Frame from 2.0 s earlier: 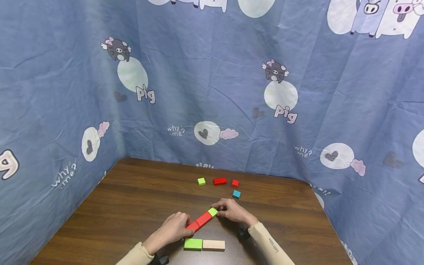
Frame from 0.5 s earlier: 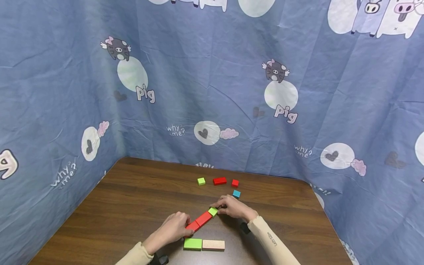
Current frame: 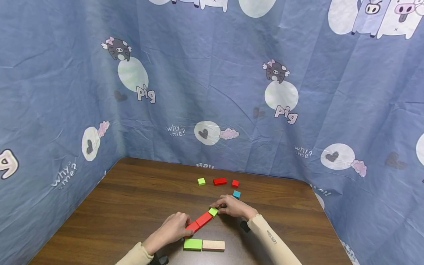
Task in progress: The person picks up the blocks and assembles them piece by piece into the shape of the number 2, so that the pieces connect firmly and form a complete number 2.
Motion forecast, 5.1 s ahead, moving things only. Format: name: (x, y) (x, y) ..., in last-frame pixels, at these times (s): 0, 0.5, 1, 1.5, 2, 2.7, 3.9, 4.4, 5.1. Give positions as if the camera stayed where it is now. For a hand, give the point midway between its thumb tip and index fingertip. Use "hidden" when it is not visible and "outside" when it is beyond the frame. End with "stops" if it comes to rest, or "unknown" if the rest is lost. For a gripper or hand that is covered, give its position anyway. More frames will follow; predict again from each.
small blue block: (237, 194) (237, 194) (237, 194) (237, 194) (237, 194) (237, 195) (235, 196) (231, 198) (225, 201)
right hand: (208, 208) (208, 208) (212, 205) (221, 199) (230, 194) (233, 191) (230, 196) (226, 198) (221, 200)

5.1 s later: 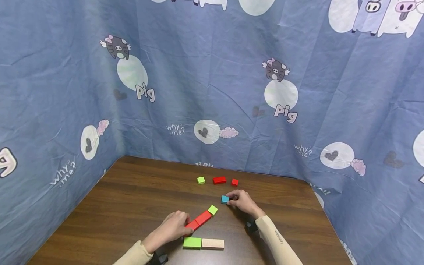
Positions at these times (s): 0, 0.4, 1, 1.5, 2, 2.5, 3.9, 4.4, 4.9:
small blue block: (225, 199) (221, 201) (219, 202) stops
right hand: (221, 199) (218, 200) (215, 202) (213, 202) (214, 203) (213, 203) (219, 196) (226, 190) (234, 179)

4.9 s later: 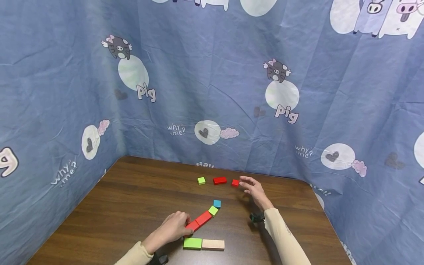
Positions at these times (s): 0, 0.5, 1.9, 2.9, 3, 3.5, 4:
small red square block: (235, 183) (235, 183) (235, 183) (232, 187) (231, 188) (228, 190) (222, 192)
right hand: (234, 179) (234, 178) (231, 183) (228, 187) (227, 187) (224, 189) (218, 191)

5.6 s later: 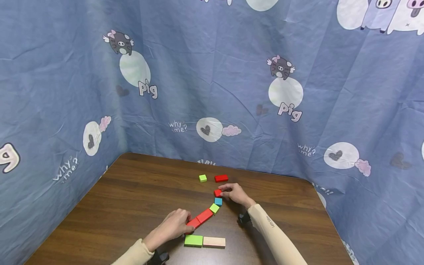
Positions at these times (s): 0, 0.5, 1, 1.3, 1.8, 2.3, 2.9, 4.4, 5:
left hand: (186, 226) (186, 225) (186, 225) (186, 225) (185, 225) (185, 225) (188, 225) (190, 170) (208, 171)

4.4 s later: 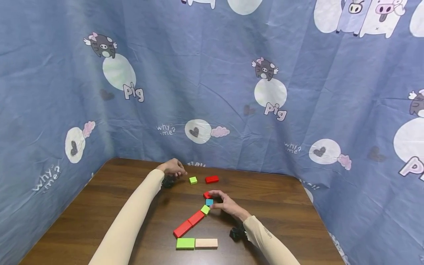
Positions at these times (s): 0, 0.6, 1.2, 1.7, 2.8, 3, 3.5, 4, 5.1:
red rectangular block: (212, 180) (212, 180) (213, 179) (213, 180) (206, 184) (204, 185) (200, 187) (198, 190) (197, 190)
left hand: (179, 173) (199, 173) (204, 179) (204, 181) (197, 185) (195, 185) (191, 187) stops

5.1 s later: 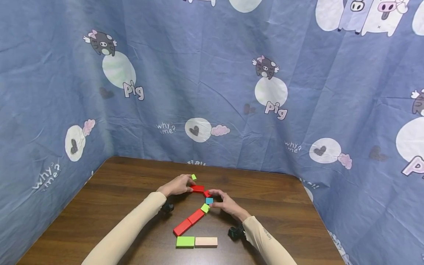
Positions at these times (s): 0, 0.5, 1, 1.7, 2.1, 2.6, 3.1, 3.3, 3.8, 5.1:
small lime green block: (193, 177) (193, 177) (193, 177) (193, 177) (193, 177) (193, 177) (193, 177) (193, 178) (193, 177) (184, 183)
left hand: (189, 187) (189, 187) (189, 188) (190, 184) (188, 179) (185, 175) (183, 175) (184, 176) (187, 178) (177, 182)

